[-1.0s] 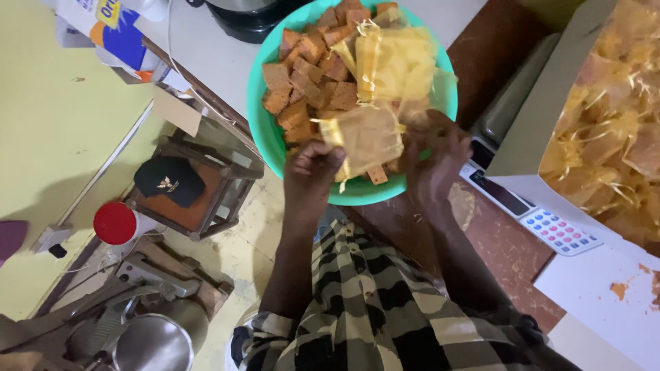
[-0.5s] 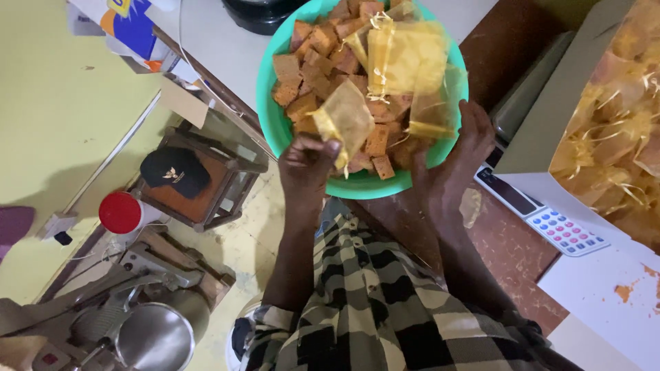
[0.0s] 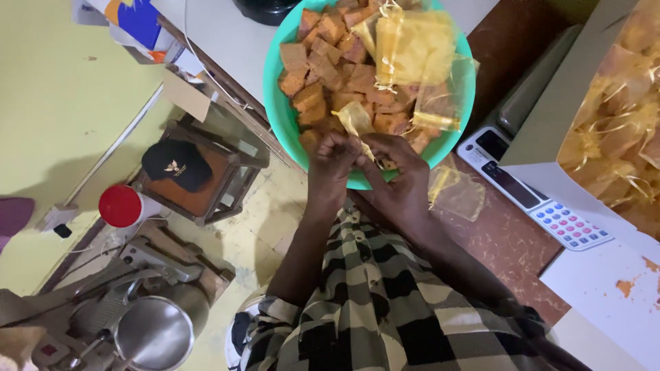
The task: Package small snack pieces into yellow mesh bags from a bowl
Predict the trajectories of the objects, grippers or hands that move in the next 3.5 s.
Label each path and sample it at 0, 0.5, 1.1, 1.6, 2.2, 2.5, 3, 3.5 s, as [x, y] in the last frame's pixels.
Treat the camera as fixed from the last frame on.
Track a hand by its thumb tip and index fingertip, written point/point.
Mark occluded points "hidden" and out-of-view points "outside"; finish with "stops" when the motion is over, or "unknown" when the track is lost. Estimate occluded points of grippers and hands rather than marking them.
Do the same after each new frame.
yellow mesh drawstring bag: [356, 124] [371, 131] [388, 126] [400, 126] [385, 104] [359, 112] [360, 119] [354, 114]
orange square snack piece: [294, 57] [294, 57] [294, 57] [302, 80] [314, 111] [365, 153] [345, 143] [345, 137]
left hand: [359, 141]/[354, 147] [367, 141]/[364, 150] [374, 141]/[366, 133] [300, 76]/[299, 27] [307, 102]/[310, 91] [364, 156]/[366, 126] [343, 137]/[343, 131] [343, 134]/[346, 137]
right hand: [361, 156]/[364, 139] [397, 140]/[391, 139] [423, 129]/[425, 129] [441, 126]/[440, 126] [412, 108]/[417, 105] [374, 125]/[378, 122] [363, 147]/[364, 144] [360, 147]/[366, 140]

